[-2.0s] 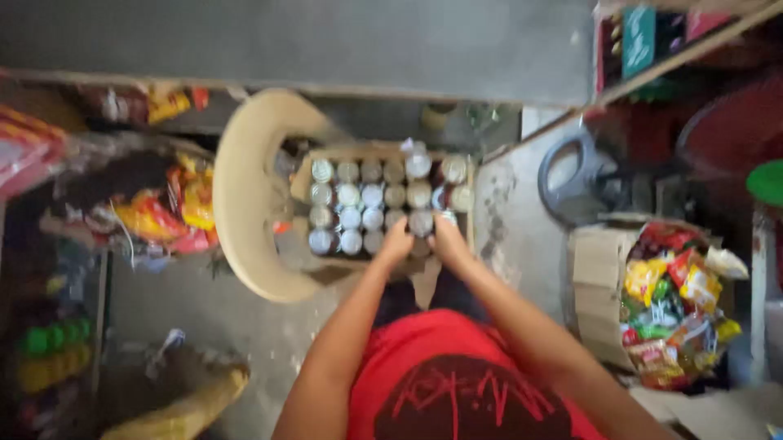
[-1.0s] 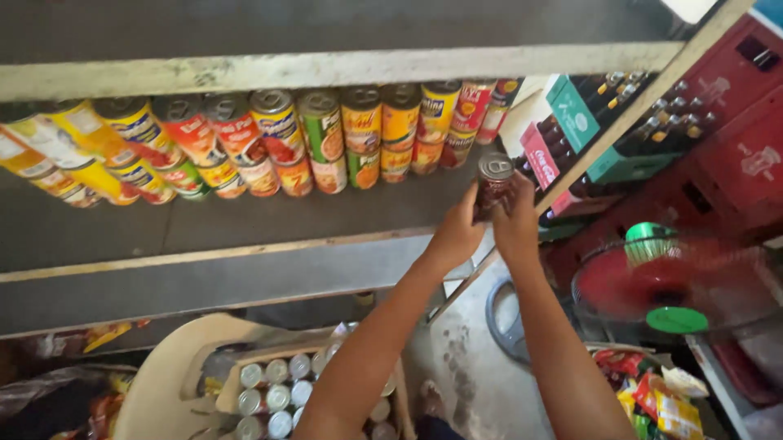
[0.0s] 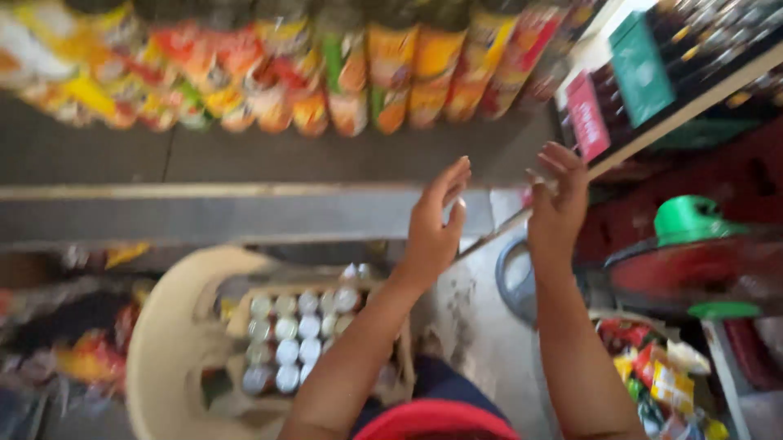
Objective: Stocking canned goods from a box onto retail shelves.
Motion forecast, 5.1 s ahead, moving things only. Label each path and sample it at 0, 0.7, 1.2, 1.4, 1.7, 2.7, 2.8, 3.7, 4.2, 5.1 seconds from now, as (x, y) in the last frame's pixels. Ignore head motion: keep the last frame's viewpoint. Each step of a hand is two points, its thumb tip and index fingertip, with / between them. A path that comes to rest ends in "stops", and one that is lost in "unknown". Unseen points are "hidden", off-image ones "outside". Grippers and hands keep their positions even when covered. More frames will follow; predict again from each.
red can with gold lid: hidden (375, 337) (375, 338) (397, 282) (493, 164) (542, 77) (542, 78) hidden hidden (573, 21)
orange can: hidden hidden hidden hidden hidden hidden hidden (353, 329) (354, 323) (520, 120)
left hand: (459, 200)/(462, 157) (366, 351)/(370, 343) (382, 352)/(373, 326) (413, 303)/(399, 266) (482, 190)/(475, 140) (504, 151)/(498, 116) (503, 152)/(498, 117) (329, 342)/(323, 322) (350, 345)/(340, 315) (506, 163)/(503, 110)
right hand: (538, 187)/(555, 150) (384, 344)/(397, 315) (384, 349)/(391, 325) (415, 305)/(428, 263) (482, 200)/(507, 154) (517, 100)/(559, 71) (516, 102)/(539, 81) (377, 342)/(372, 321) (362, 346)/(367, 312) (518, 148)/(544, 115)

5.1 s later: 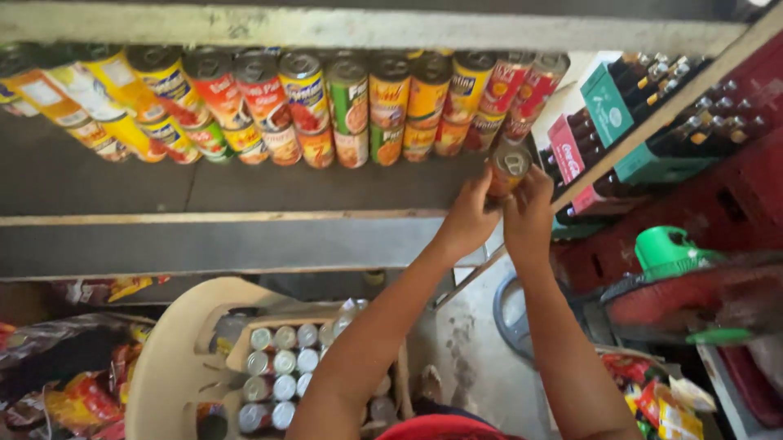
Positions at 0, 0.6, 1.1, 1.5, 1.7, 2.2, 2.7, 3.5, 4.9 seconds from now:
orange can: (508, 170) (528, 149) (528, 149) (528, 149) (528, 149) (528, 149) (532, 158) (537, 140) hidden
red Family can: (382, 338) (382, 338) (382, 338) (384, 332) (388, 324) (505, 188) (572, 113) (567, 110) hidden
red Uni-Pak can: (348, 332) (348, 332) (348, 332) (348, 332) (348, 332) (348, 332) (348, 332) (348, 332) (368, 339)
left hand: (497, 209)/(492, 162) (494, 203)/(494, 153) (345, 314)/(345, 297) (376, 357)/(371, 336) (382, 349)/(371, 320) (477, 224)/(464, 185) (526, 179)/(521, 135) (532, 167)/(523, 126) (369, 358)/(356, 332)
right hand: (508, 196)/(530, 166) (522, 197)/(552, 160) (419, 325)/(410, 296) (383, 340)/(384, 317) (388, 333)/(395, 307) (483, 216)/(525, 165) (543, 137)/(589, 102) (528, 144)/(564, 118) (368, 349)/(372, 322)

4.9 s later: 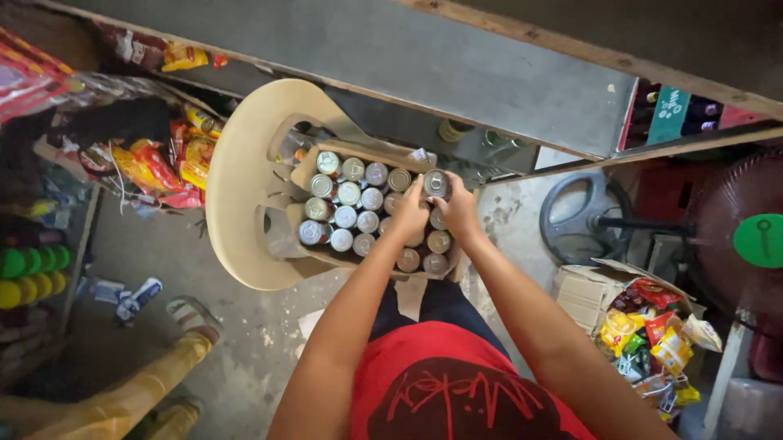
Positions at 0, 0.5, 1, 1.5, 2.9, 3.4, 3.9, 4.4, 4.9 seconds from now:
red Uni-Pak can: (436, 186) (686, 84) outside outside hidden hidden outside stops
black Family can: hidden hidden hidden hidden (409, 234) (416, 230) (627, 94) hidden outside
left hand: (427, 204)/(419, 174) (650, 112)/(662, 46) (774, 5)/outside outside (409, 248)/(403, 243) (411, 246)/(415, 213) (549, 156)/(544, 88) outside outside
right hand: (431, 197)/(445, 170) (660, 119)/(746, 75) (776, 69)/outside (773, 73)/outside (412, 253)/(429, 232) (434, 249)/(440, 222) (569, 133)/(593, 86) outside outside

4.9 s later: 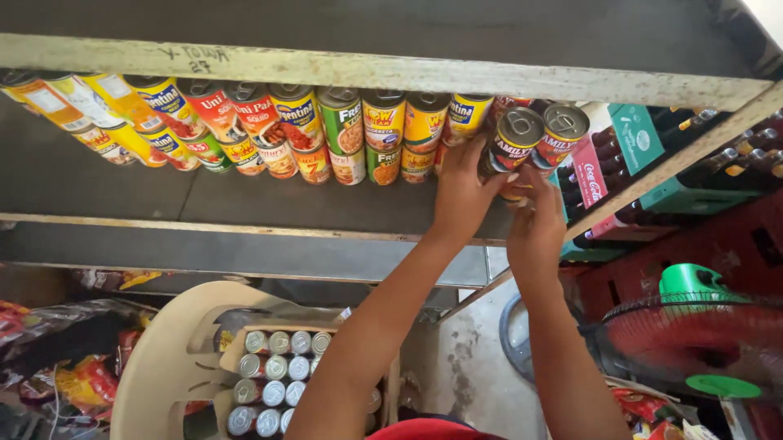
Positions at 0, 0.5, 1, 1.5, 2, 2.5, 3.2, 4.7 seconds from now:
black Family can: (510, 141) (516, 138) (506, 140) (458, 143) stops
red can with yellow logo: hidden hidden hidden hidden (382, 385) (380, 354) (457, 175) hidden
left hand: (512, 175)/(484, 130) (505, 178)/(481, 132) (496, 180)/(473, 144) (382, 282)/(383, 266) (371, 404)/(374, 387) (369, 378)/(372, 342) (451, 202)/(435, 179) (352, 401)/(353, 391)
right hand: (528, 207)/(527, 168) (516, 216)/(516, 173) (508, 221)/(513, 171) (484, 287)/(481, 261) (385, 400)/(395, 369) (386, 370)/(396, 341) (460, 231)/(472, 182) (369, 414)/(385, 399)

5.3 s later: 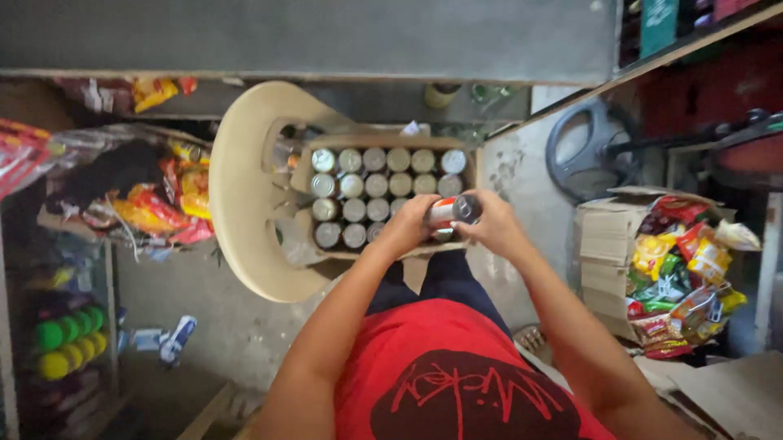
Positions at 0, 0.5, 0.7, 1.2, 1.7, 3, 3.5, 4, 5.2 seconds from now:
red Uni-Pak can: (451, 213) outside outside outside outside hidden outside stops
red Uni-Pak can: hidden hidden hidden hidden hidden (441, 187) (622, 6) outside hidden
left hand: (437, 229)/(440, 199) (646, 31)/outside outside outside outside (445, 209)/(434, 178) (581, 69)/outside outside (433, 216)/(429, 197)
right hand: (457, 224)/(466, 196) (661, 23)/outside outside outside outside (454, 199)/(444, 173) (588, 68)/outside outside (456, 196)/(442, 174)

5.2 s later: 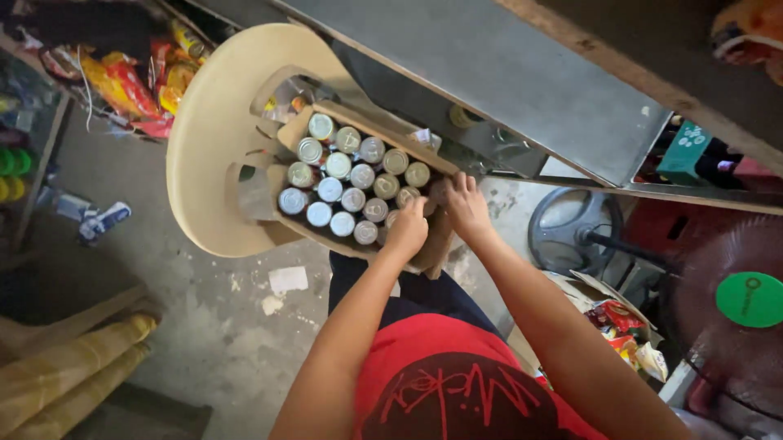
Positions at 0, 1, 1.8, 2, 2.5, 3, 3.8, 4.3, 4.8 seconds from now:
red Uni-Pak can: (440, 193) (747, 119) outside outside outside outside stops
yellow-orange can: hidden hidden hidden hidden hidden hidden (415, 223) (518, 154) outside
left hand: (420, 217)/(425, 198) (670, 180)/(711, 77) outside outside outside (520, 138)/(535, 121) (406, 236)/(400, 214) (497, 175)/(504, 127) (752, 26)/outside
right hand: (450, 209)/(447, 182) (725, 165)/outside (741, 118)/outside (726, 116)/outside (711, 119)/outside (610, 180)/(621, 157) (421, 229)/(420, 209) (503, 192)/(544, 128) (713, 95)/outside

